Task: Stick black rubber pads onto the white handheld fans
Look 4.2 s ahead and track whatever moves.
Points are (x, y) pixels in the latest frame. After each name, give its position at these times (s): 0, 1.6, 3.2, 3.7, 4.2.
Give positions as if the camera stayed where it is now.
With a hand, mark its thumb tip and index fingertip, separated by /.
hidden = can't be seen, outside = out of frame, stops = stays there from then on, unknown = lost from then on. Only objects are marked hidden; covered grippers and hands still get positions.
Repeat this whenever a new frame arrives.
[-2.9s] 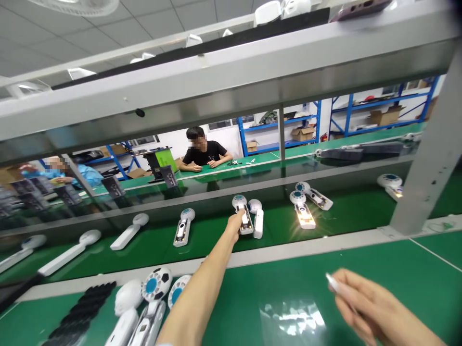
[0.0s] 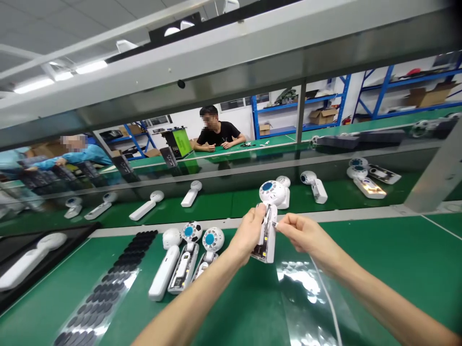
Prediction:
white charging cable: (279, 226) (297, 227) hidden hidden (292, 233)
white handheld fan: (269, 221) (260, 183) stops
white handheld fan: (191, 193) (226, 185) (274, 208) (201, 199) (201, 199)
white handheld fan: (147, 205) (147, 205) (147, 205) (190, 199) (217, 193)
left hand: (265, 204)/(266, 221) (223, 189)/(235, 193) (280, 209)/(270, 204) (201, 193)/(199, 192) (215, 196)/(230, 202)
right hand: (275, 223)/(286, 233) (293, 224)/(296, 236) unknown

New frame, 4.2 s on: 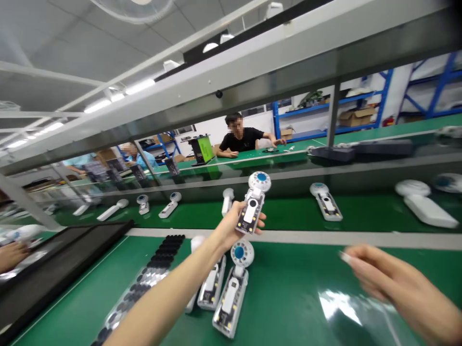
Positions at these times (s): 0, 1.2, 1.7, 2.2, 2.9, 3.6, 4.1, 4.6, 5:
white charging cable: (346, 258) (360, 272) hidden hidden outside outside (408, 342) (410, 345) outside
white handheld fan: (253, 202) (359, 268) (427, 307) (308, 223) (356, 225) stops
white handheld fan: (233, 286) (233, 286) (233, 286) (233, 286) (256, 278) (385, 331) (387, 339) stops
round black rubber pad: hidden hidden hidden hidden hidden outside (387, 333) (386, 342) (386, 339)
left hand: (245, 204)/(261, 211) (362, 290)/(342, 267) (460, 345)/(392, 292) (287, 206)/(280, 200) (258, 279)/(239, 266) outside/(380, 327) outside/(386, 330) outside/(386, 327) outside/(383, 326)
right hand: (338, 249)/(341, 261) (350, 267)/(367, 286) unknown

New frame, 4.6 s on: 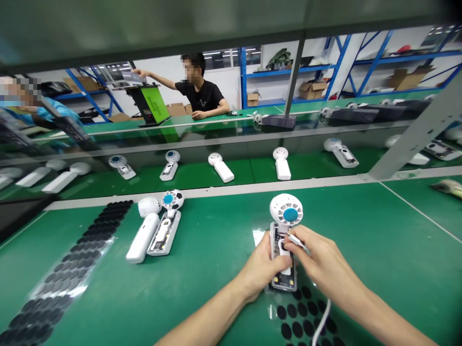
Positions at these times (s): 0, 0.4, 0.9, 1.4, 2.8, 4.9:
white charging cable: (297, 241) (296, 245) (311, 244) (301, 254) hidden (286, 206)
white handheld fan: (284, 241) (284, 242) (277, 241) (279, 247) (286, 147) (286, 147)
white handheld fan: (170, 164) (170, 164) (170, 164) (170, 164) (225, 169) (244, 146)
white handheld fan: (122, 166) (122, 166) (122, 166) (122, 166) (122, 166) (218, 156)
left hand: (297, 260)/(288, 236) (292, 248)/(287, 236) (279, 238)/(284, 242) (288, 244)/(285, 244) (227, 171)/(233, 177) (225, 166)/(225, 166)
right hand: (290, 240)/(292, 252) (293, 242)/(285, 248) (302, 245)/(308, 256) (297, 252)/(302, 273) unknown

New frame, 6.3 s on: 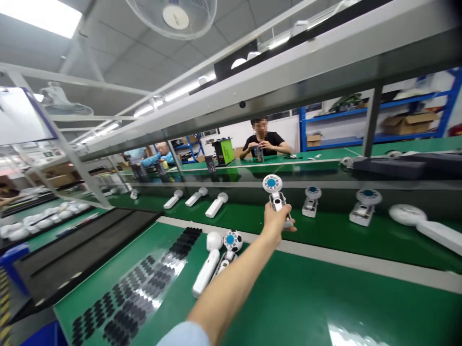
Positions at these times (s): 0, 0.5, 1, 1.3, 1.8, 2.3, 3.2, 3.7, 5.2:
white charging cable: hidden hidden hidden (387, 333) outside outside outside outside outside
white handheld fan: (278, 202) (236, 206) stops
white handheld fan: (217, 204) (221, 199) (282, 236) outside outside (294, 217) (314, 215) stops
white fan with soccer-ball head: (229, 252) (229, 252) (229, 252) (229, 252) (229, 252) (229, 252) (237, 257) (267, 270) (346, 328)
round black rubber pad: hidden hidden hidden hidden hidden hidden hidden outside (346, 334)
left hand: (294, 211)/(287, 206) (231, 196)/(229, 194) (271, 233)/(289, 245) (334, 300)/(365, 326) outside/(364, 309) (298, 220)/(296, 222) (245, 265)/(230, 263) (272, 286)/(258, 268) (353, 344)/(345, 317)

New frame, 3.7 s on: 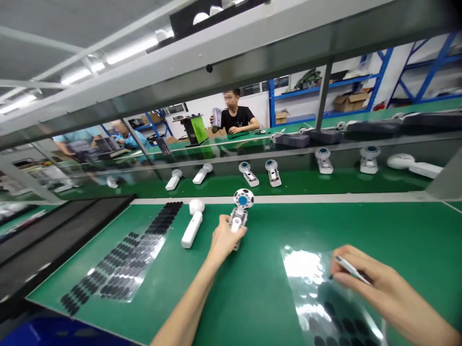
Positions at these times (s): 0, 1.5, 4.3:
white charging cable: (348, 267) (299, 234) (325, 237)
white fan with soccer-ball head: (239, 215) (287, 229) (311, 161)
white handheld fan: (203, 173) (203, 173) (268, 200)
round black rubber pad: (331, 277) (286, 233) hidden
left hand: (243, 228)/(233, 220) (290, 237)/(288, 227) (261, 207)/(276, 216)
right hand: (332, 268)/(337, 283) (294, 231)/(286, 239) (322, 239)/(317, 247)

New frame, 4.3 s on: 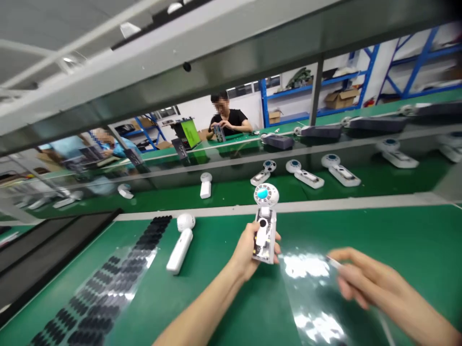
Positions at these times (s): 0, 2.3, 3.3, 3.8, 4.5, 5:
white charging cable: (334, 262) (329, 255) hidden hidden (362, 342) (346, 332)
white handheld fan: (265, 223) (306, 189) stops
white handheld fan: (206, 185) (252, 211) (257, 230) (249, 185) stops
white handheld fan: (181, 243) (181, 243) (181, 243) (177, 237) (236, 248) (305, 273)
round black rubber pad: hidden hidden hidden hidden outside (338, 336)
left hand: (258, 223)/(275, 235) (248, 210)/(263, 216) (269, 228)/(264, 230) (186, 225)/(182, 218) (250, 250)/(244, 246) (314, 298)/(302, 277)
right hand: (331, 267)/(325, 273) (320, 248)/(323, 260) unknown

